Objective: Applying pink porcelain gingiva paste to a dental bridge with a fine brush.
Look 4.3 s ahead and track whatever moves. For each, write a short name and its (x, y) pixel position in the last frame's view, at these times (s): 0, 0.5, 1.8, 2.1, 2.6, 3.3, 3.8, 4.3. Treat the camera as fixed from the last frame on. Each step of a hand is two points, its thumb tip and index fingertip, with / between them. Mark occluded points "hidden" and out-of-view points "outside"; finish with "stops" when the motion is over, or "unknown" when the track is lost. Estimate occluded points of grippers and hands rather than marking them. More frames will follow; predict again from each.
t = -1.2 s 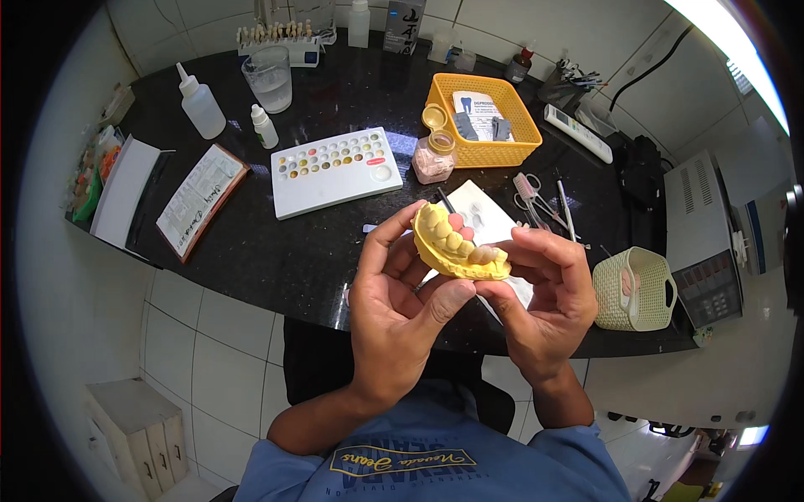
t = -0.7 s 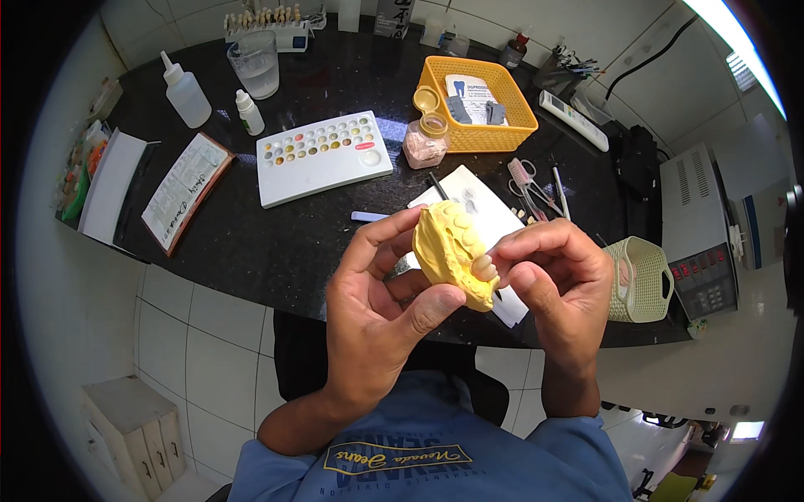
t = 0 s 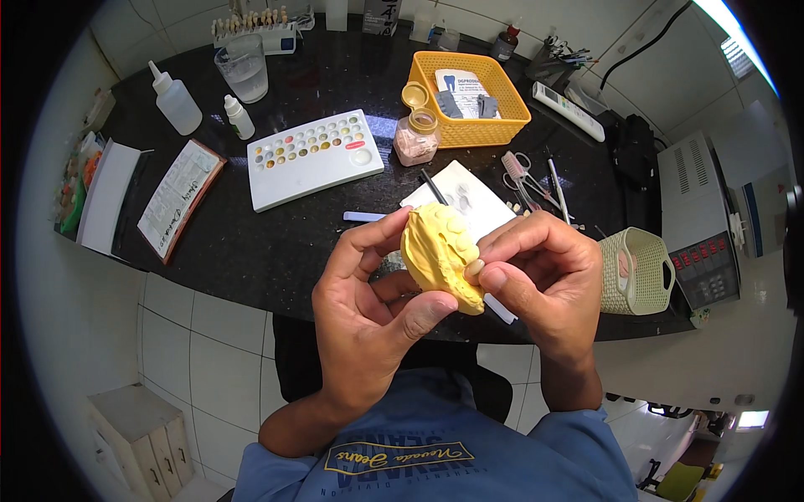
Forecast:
yellow dental model with porcelain bridge: (443, 257) (447, 257) (438, 265) (440, 266) (441, 269) (419, 262) (428, 267) (430, 272)
left hand: (453, 298)/(404, 213) (459, 300)/(406, 209) (435, 304)/(406, 220) (443, 311)/(407, 219) (445, 317)/(401, 217) (437, 302)/(381, 211) (457, 302)/(386, 249) (438, 307)/(402, 239)
right hand: (485, 278)/(487, 256) (495, 275)/(493, 253) (480, 280)/(479, 272) (481, 285)/(484, 281) (488, 280)/(484, 265) (441, 318)/(466, 239) (458, 279)/(461, 225) (440, 299)/(460, 227)

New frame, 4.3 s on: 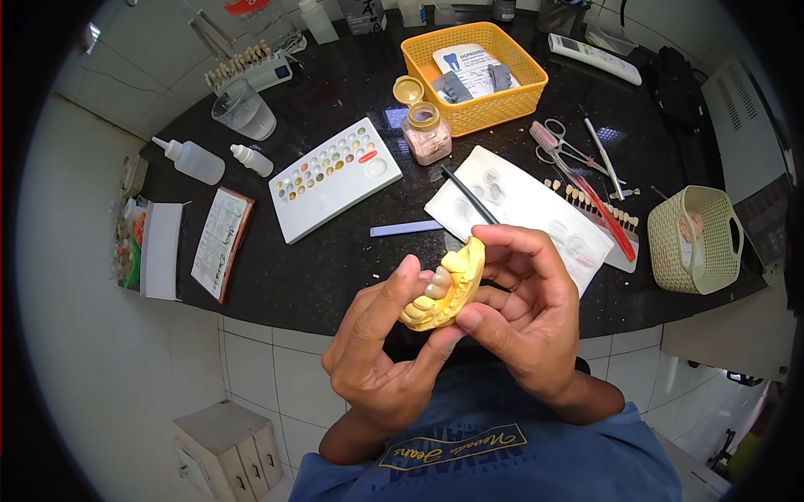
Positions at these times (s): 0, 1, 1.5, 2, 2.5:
yellow dental model with porcelain bridge: (447, 287) (447, 296) (449, 300) (451, 301) (447, 311)
left hand: (465, 320)/(407, 261) (471, 333)/(423, 274) (473, 333)/(426, 281) (444, 351)/(414, 292) (431, 338)/(418, 307)
right hand: (461, 316)/(478, 230) (459, 315)/(472, 236) (450, 335)/(463, 237) (446, 344)/(476, 240) (443, 359)/(480, 249)

